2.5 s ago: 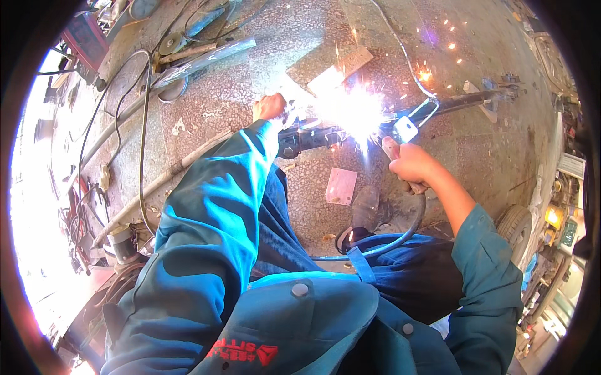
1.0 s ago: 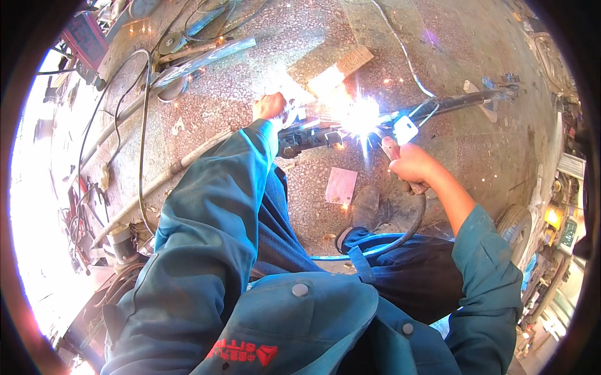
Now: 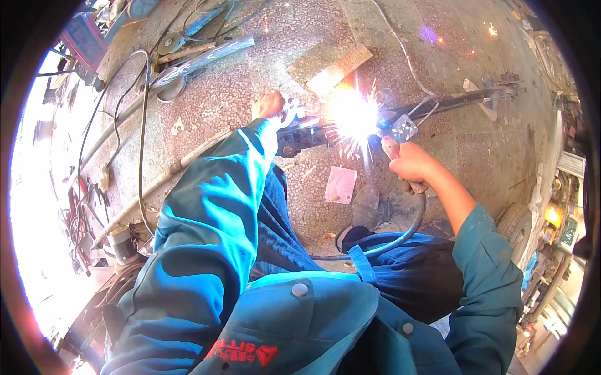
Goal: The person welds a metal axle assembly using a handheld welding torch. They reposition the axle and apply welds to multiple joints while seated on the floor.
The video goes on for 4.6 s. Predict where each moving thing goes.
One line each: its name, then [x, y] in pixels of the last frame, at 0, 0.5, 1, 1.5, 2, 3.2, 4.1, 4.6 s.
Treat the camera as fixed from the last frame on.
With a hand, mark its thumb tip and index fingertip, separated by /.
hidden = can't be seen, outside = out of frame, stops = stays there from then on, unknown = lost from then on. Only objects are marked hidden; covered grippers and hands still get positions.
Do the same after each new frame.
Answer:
welding torch with pink-red handle: [391, 147] [389, 147] [397, 141] [459, 137] [443, 170] [423, 170] stops
black metal axle assembly with brake disc: [381, 126] [375, 128] [376, 128] [377, 120] [379, 124] [367, 107] [372, 105] [374, 110]
left hand: [293, 103]/[280, 109] [292, 101]/[281, 109] [293, 101]/[287, 108] [287, 101]/[271, 112] [288, 104]/[274, 115] [227, 131]/[233, 135] [269, 167]/[255, 160] [269, 180]/[266, 172]
right hand: [397, 167]/[400, 171] [396, 168]/[399, 170] [399, 163]/[401, 161] [446, 142]/[443, 144] [434, 172]/[433, 174] [447, 56]/[449, 61] [436, 87]/[424, 91] [429, 80]/[424, 83]

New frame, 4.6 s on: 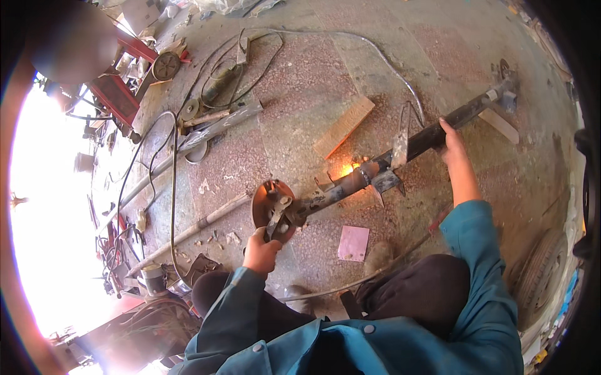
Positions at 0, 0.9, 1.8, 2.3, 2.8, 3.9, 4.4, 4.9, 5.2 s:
black metal axle assembly with brake disc: [380, 165] [368, 136] [351, 140] [357, 137] [352, 142] [358, 142] [352, 137] [354, 137] [364, 135]
metal grounding plate with cable: [400, 149] [400, 149] [400, 149] [400, 149] [357, 161] [356, 204] [356, 204] [356, 204] [363, 217]
left hand: [278, 241]/[278, 233] [225, 186]/[234, 196] [209, 188]/[212, 202] [212, 189]/[217, 204] [210, 192]/[214, 206] [214, 193]/[223, 205] [213, 198]/[218, 203] [211, 191]/[220, 204] [218, 189]/[226, 202]
right hand: [440, 117]/[436, 122] [417, 121]/[416, 125] [404, 135]/[404, 109] [398, 157]/[393, 147] [381, 153]/[378, 148] [421, 164]/[417, 153] [419, 209]/[419, 176] [402, 209]/[401, 197] [399, 215]/[398, 209]

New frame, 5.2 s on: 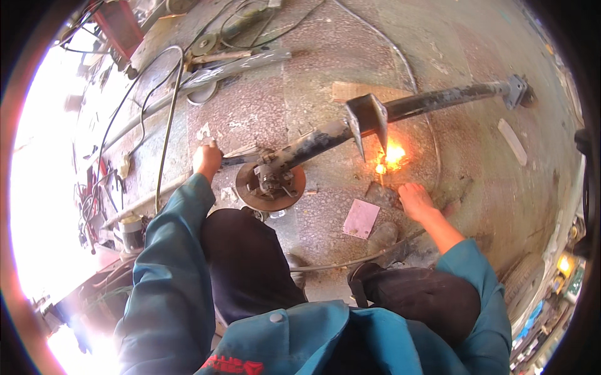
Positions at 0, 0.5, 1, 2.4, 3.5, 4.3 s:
welding torch with pink-red handle: [451, 208] [451, 208] [451, 208] [451, 208] [451, 208] [439, 212]
metal grounding plate with cable: [381, 195] [360, 218] [296, 177] [301, 142] [309, 148] [296, 164]
left hand: [213, 140]/[219, 155] [209, 148]/[210, 158] [222, 139]/[225, 147] [300, 183]/[289, 163] [328, 172]/[308, 168] [290, 183]/[275, 179]
right hand: [404, 198]/[404, 192] [405, 214]/[398, 202] [339, 198]/[340, 198] [309, 151]/[299, 148] [428, 216]/[423, 219] [416, 213]/[415, 214]

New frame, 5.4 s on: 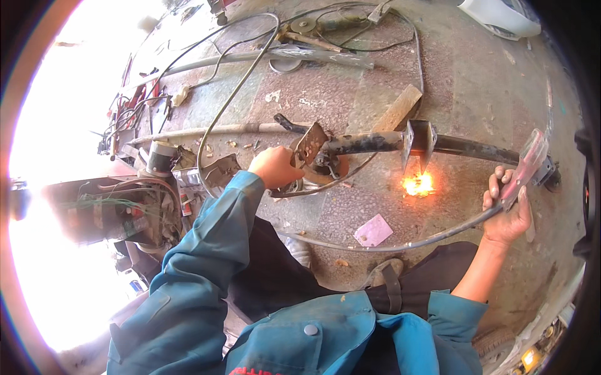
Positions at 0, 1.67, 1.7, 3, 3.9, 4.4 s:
welding torch with pink-red handle: [529, 161] [481, 257] [481, 262] [471, 281] [466, 250] [443, 175]
metal grounding plate with cable: [310, 143] [425, 148] [428, 147] [432, 117] [429, 116] [427, 108]
left hand: [301, 175]/[288, 170] [422, 174]/[418, 174] [425, 170]/[423, 171] [432, 141]/[436, 146] [418, 154]/[416, 153] [421, 223]/[419, 204]
right hand: [523, 185]/[507, 172] [459, 257]/[457, 248] [458, 263]/[457, 253] [449, 282]/[450, 271] [448, 254]/[454, 239] [433, 181]/[430, 174]

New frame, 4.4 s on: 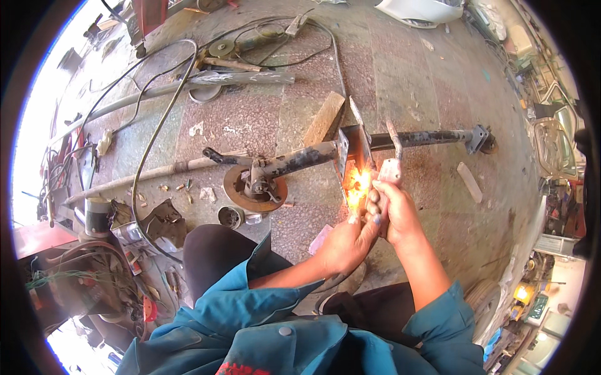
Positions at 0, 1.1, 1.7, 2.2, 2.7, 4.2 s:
welding torch with pink-red handle: [389, 174] [373, 173] [371, 172] stops
left hand: [375, 223]/[367, 205] [376, 234]/[359, 217] [369, 229]/[366, 238] stops
right hand: [377, 182]/[371, 175] [358, 182]/[361, 193] [360, 175]/[355, 185] [375, 163]/[357, 181] [373, 160]/[357, 185] [376, 160]/[363, 185]

